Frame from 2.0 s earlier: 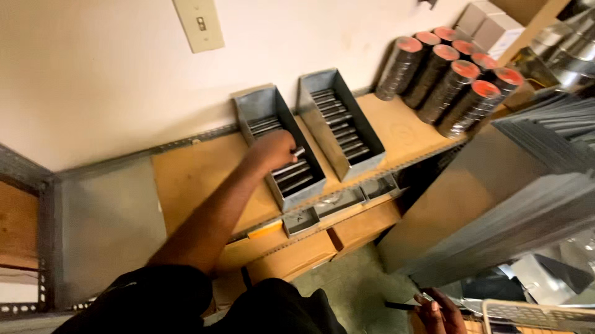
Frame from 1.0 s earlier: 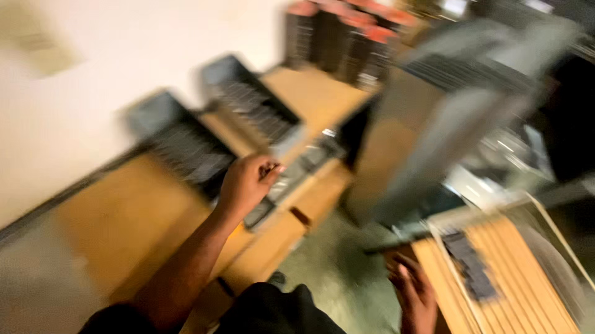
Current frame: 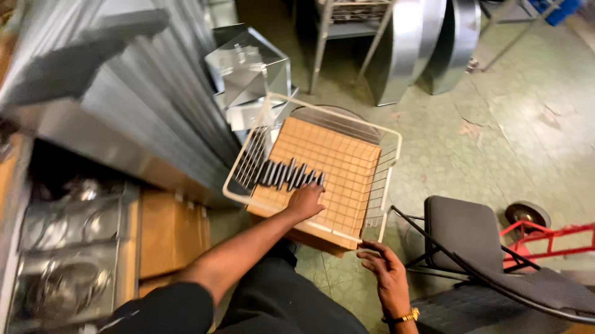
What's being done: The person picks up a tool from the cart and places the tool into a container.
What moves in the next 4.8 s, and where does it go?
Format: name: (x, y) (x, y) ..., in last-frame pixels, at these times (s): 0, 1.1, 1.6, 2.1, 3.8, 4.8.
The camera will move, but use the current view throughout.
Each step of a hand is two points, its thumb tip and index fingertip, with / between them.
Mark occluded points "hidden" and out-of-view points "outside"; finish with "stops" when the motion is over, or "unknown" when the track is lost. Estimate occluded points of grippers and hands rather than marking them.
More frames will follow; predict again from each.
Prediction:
short black threaded pipe: (321, 180) (369, 224) (327, 247) (217, 241) hidden hidden
left hand: (324, 208)/(325, 190) (369, 247)/(389, 193) (321, 260)/(323, 235) (189, 273)/(186, 255) outside (306, 219)/(305, 203)
right hand: (378, 257)/(364, 243) (378, 224)/(372, 223) (327, 266)/(323, 253) (255, 263)/(246, 245) (244, 236)/(239, 225) (366, 257)/(360, 250)

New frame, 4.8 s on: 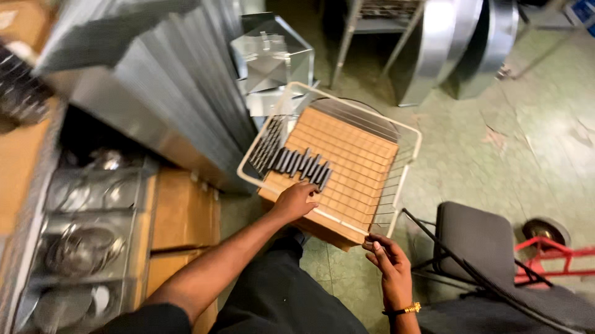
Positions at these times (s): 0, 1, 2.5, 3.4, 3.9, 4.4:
short black threaded pipe: (324, 180) (364, 193) (36, 323) outside outside hidden
left hand: (318, 205)/(319, 189) (355, 212)/(374, 180) (50, 320)/(8, 301) outside outside outside
right hand: (376, 244)/(370, 237) (413, 222)/(405, 219) (232, 266)/(222, 251) (230, 250)/(222, 242) (216, 268)/(211, 259) (205, 298)/(202, 287)

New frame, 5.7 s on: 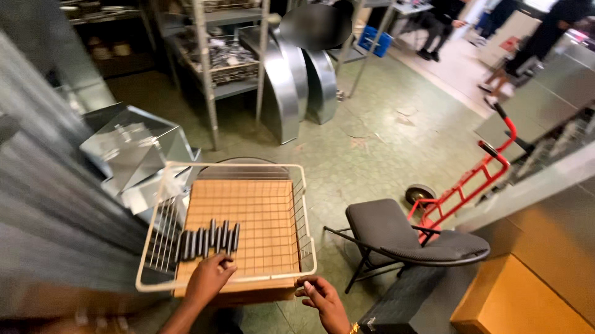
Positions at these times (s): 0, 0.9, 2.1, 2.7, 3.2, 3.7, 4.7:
short black threaded pipe: (235, 238) (226, 232) (278, 286) outside hidden outside hidden
left hand: (235, 269)/(232, 262) (237, 260)/(253, 230) (277, 305)/(269, 275) outside unknown
right hand: (306, 283)/(299, 283) (309, 243)/(303, 245) (284, 304)/(280, 290) (223, 325)/(203, 316) (168, 333)/(151, 327) outside outside

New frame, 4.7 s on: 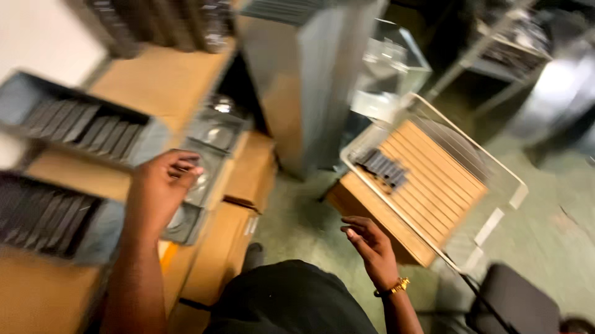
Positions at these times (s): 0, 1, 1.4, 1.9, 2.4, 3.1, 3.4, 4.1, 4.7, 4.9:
short black threaded pipe: hidden (406, 177) (404, 177) (482, 217) (457, 256) (318, 206) (108, 195) (46, 182) hidden hidden
short black threaded pipe: (400, 166) (400, 166) (404, 170) (425, 194) stops
left hand: (199, 173)/(199, 159) (395, 198)/(410, 181) (384, 197)/(413, 183) (458, 238)/(504, 203) (470, 273)/(489, 221) (319, 220)/(317, 198) (111, 188)/(103, 180) (29, 196)/(34, 197) (119, 183)/(121, 177) (232, 188)/(226, 184)
right hand: (349, 232)/(344, 222) (482, 280)/(477, 272) (510, 258)/(504, 252) (490, 251)/(484, 242) (446, 269)/(447, 256) (358, 230)/(360, 203) (333, 205)/(329, 187) (309, 196)/(305, 184) (307, 222)/(308, 208) (332, 231)/(333, 220)

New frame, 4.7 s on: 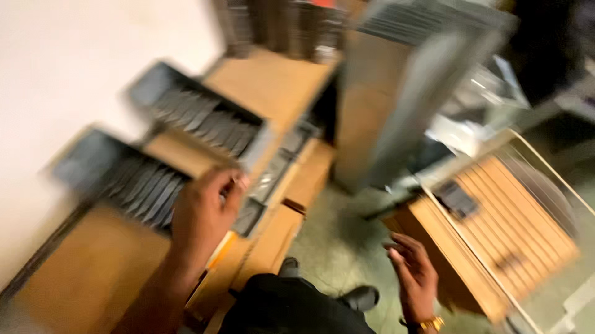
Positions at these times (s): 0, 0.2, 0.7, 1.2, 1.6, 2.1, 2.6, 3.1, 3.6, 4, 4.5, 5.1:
short black threaded pipe: (509, 262) (509, 262) (509, 262) (510, 262) (503, 261) (512, 255) (499, 252) (376, 211) (105, 148) (142, 148) hidden hidden
left hand: (241, 183)/(241, 178) (332, 205)/(325, 200) (466, 239)/(464, 231) (478, 244)/(466, 230) (472, 244)/(461, 232) (474, 243)/(459, 232) (499, 256)/(500, 251) (378, 216)/(377, 202) (117, 158)/(109, 154) (127, 160)/(129, 159) (128, 160)/(130, 163) (367, 215)/(372, 210)
right hand: (392, 252)/(393, 236) (416, 267)/(416, 254) (502, 294)/(496, 301) (503, 260)/(500, 277) (494, 258)/(491, 272) (507, 259)/(494, 267) (490, 264)/(480, 269) (410, 239)/(405, 227) (366, 212)/(361, 204) (367, 204)/(359, 198) (370, 214)/(366, 210) (421, 262)/(416, 261)

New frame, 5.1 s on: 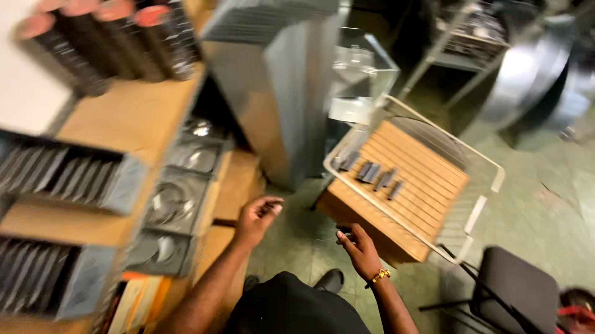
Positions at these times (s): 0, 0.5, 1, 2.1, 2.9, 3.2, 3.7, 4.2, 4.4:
short black threaded pipe: (394, 190) (394, 190) (394, 190) (394, 190) (402, 181) (401, 186) (413, 182) (413, 195) (405, 215)
left hand: (279, 208)/(282, 202) (374, 212)/(376, 209) (366, 177)/(359, 173) (363, 184)/(354, 188) (365, 179)/(355, 182) (365, 179)/(356, 182) (370, 175)/(361, 176) (400, 203)/(399, 196) (397, 221)/(394, 210)
right hand: (339, 233)/(338, 233) (424, 235)/(423, 234) (425, 222)/(429, 232) (428, 233)/(426, 246) (391, 194)/(397, 211) (390, 196)/(392, 208) (407, 194)/(400, 205) (403, 217)/(404, 229) (393, 235)/(403, 246)

